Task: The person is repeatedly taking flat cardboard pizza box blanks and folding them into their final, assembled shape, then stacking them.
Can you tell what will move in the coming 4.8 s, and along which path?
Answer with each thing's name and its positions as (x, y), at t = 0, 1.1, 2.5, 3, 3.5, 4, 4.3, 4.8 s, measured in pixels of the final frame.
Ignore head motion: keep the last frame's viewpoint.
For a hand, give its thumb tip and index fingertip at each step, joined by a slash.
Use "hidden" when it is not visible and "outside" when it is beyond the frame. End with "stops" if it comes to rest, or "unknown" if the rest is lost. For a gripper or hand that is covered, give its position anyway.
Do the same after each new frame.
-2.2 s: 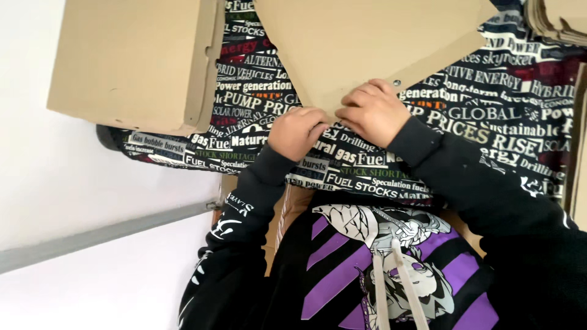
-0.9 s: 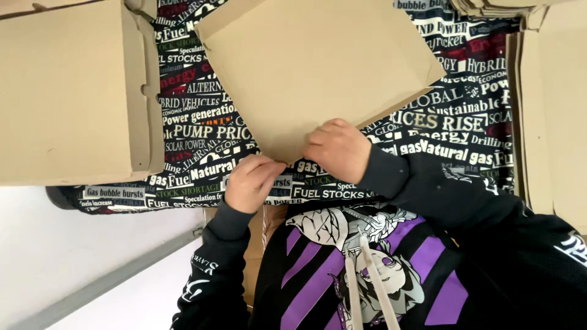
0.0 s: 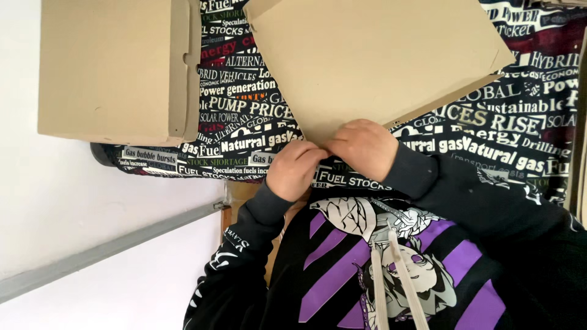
brown cardboard pizza box lid: (376, 50) (378, 68) (388, 74) (401, 69) (419, 25) outside outside outside
left hand: (318, 151)/(327, 151) (275, 27)/(288, 8) (314, 164)/(316, 159) (332, 156)/(333, 157) (323, 123)/(323, 117) outside (431, 47)/(445, 28) outside
right hand: (328, 149)/(330, 146) (448, 151)/(431, 135) (349, 159)/(353, 155) (340, 159)/(345, 157) (394, 170)/(393, 148) (557, 218)/outside (578, 210)/outside outside

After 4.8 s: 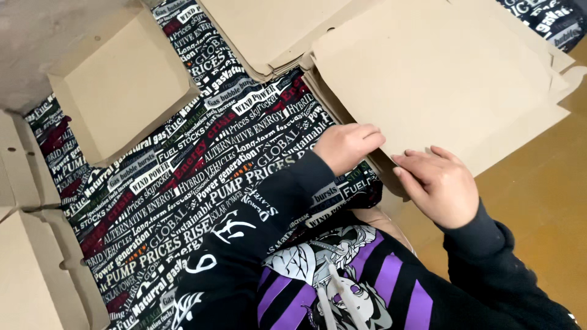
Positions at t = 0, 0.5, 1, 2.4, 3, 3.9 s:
brown cardboard pizza box base: (440, 82) (308, 157) (290, 165) (274, 164) (281, 159) (279, 170)
left hand: (376, 139)/(380, 140) (236, 203)/(251, 196) (245, 221)/(223, 200) (248, 237)/(249, 238) (218, 245)/(230, 244) (240, 252)/(236, 234)
right hand: (398, 172)/(396, 161) (338, 220)/(325, 217) (387, 185)/(388, 174) (267, 230)/(261, 227) (331, 200)/(318, 185) (328, 92)/(325, 87)

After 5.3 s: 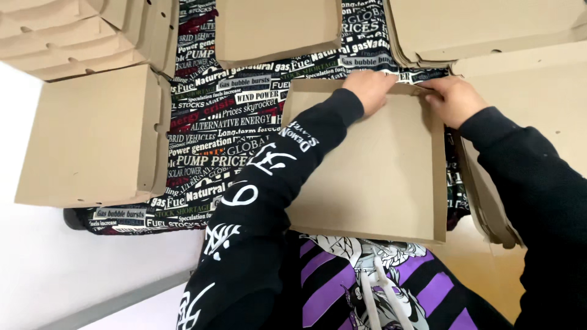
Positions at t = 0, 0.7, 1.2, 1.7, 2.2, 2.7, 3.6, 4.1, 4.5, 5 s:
brown cardboard pizza box lid: (278, 26) (278, 26) outside outside outside (261, 85) (287, 130) (282, 95) (264, 114) (293, 98)
brown cardboard pizza box base: (367, 160) (310, 144) (300, 139) (300, 139) (300, 139) (300, 139) hidden hidden hidden hidden
left hand: (383, 98)/(392, 81) (276, 76)/(278, 70) (223, 39)/(214, 47) (209, 54)/(207, 36) (207, 58)/(195, 47) (207, 83)/(213, 74) (248, 213)/(211, 190) (251, 185)/(212, 144) (252, 192)/(228, 163) (256, 194)/(236, 161)
right hand: (425, 96)/(419, 81) (346, 67)/(358, 45) (324, 9)/(345, 14) (334, 10)/outside (323, 0)/outside (349, 38)/(349, 24) (401, 221)/(403, 170) (366, 156)/(385, 115) (383, 155)/(392, 122) (394, 151)/(408, 123)

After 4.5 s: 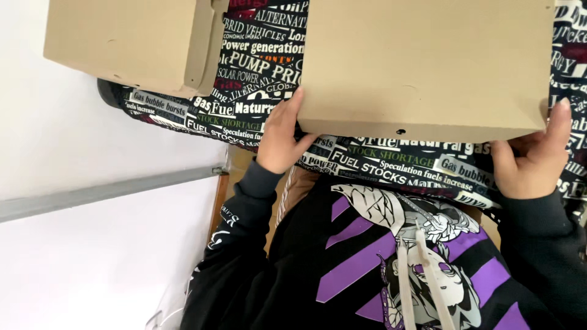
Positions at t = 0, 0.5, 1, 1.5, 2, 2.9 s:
brown cardboard pizza box lid: (427, 55) (434, 38) (445, 42) (474, 31) (503, 34) (569, 27)
left hand: (315, 131)/(299, 89) (318, 134)/(309, 88) (324, 133)/(309, 83) (436, 139)/(519, 99) (470, 128)/(534, 112) (487, 136)/(519, 113)
right hand: (501, 137)/(566, 104) (517, 134)/(573, 106) (511, 145)/(555, 98) (510, 134)/(562, 93) (508, 124)/(545, 87) (507, 122)/(549, 86)

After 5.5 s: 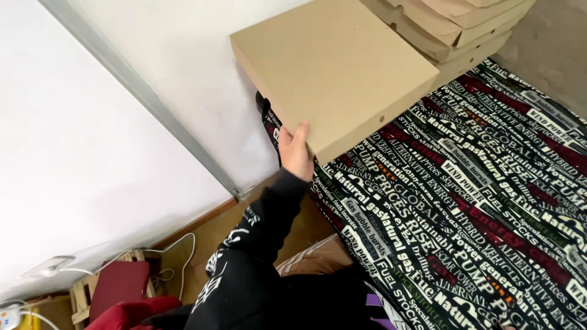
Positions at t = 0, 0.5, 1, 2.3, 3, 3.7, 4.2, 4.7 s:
brown cardboard pizza box lid: (332, 73) (344, 61) (350, 60) (352, 91) stops
brown cardboard pizza box lid: hidden hidden hidden outside outside (502, 275) (500, 275) (505, 287)
left hand: (304, 124)/(297, 117) (322, 87)/(295, 88) (356, 115)/(340, 94) (370, 228)/(372, 216) (375, 232)/(376, 224) (375, 288)/(395, 260) (385, 268)/(387, 266) (401, 285)/(398, 280)

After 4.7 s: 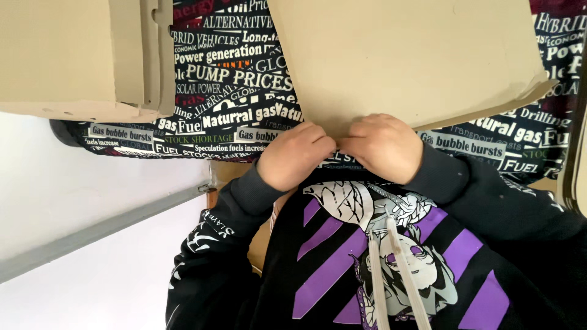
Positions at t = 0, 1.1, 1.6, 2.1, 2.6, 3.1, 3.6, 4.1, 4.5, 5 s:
brown cardboard pizza box lid: (408, 50) (403, 29) (407, 49) (414, 53) (373, 51) (366, 25) (374, 34) (379, 29) (383, 31) (390, 16)
left hand: (336, 149)/(330, 148) (380, 139)/(376, 133) (304, 165)/(307, 152) (335, 140)/(325, 147) (287, 117)/(296, 111) (356, 130)/(364, 115) (288, 142)/(289, 139) (295, 132)/(297, 134) (307, 135)/(310, 125) (260, 75)/(257, 67)
right hand: (340, 149)/(343, 148) (397, 148)/(396, 106) (363, 152)/(356, 142) (339, 151)/(337, 148) (383, 173)/(368, 172) (378, 141)/(372, 109) (330, 135)/(330, 130) (323, 133)/(329, 132) (349, 144)/(344, 147) (482, 82)/(460, 80)

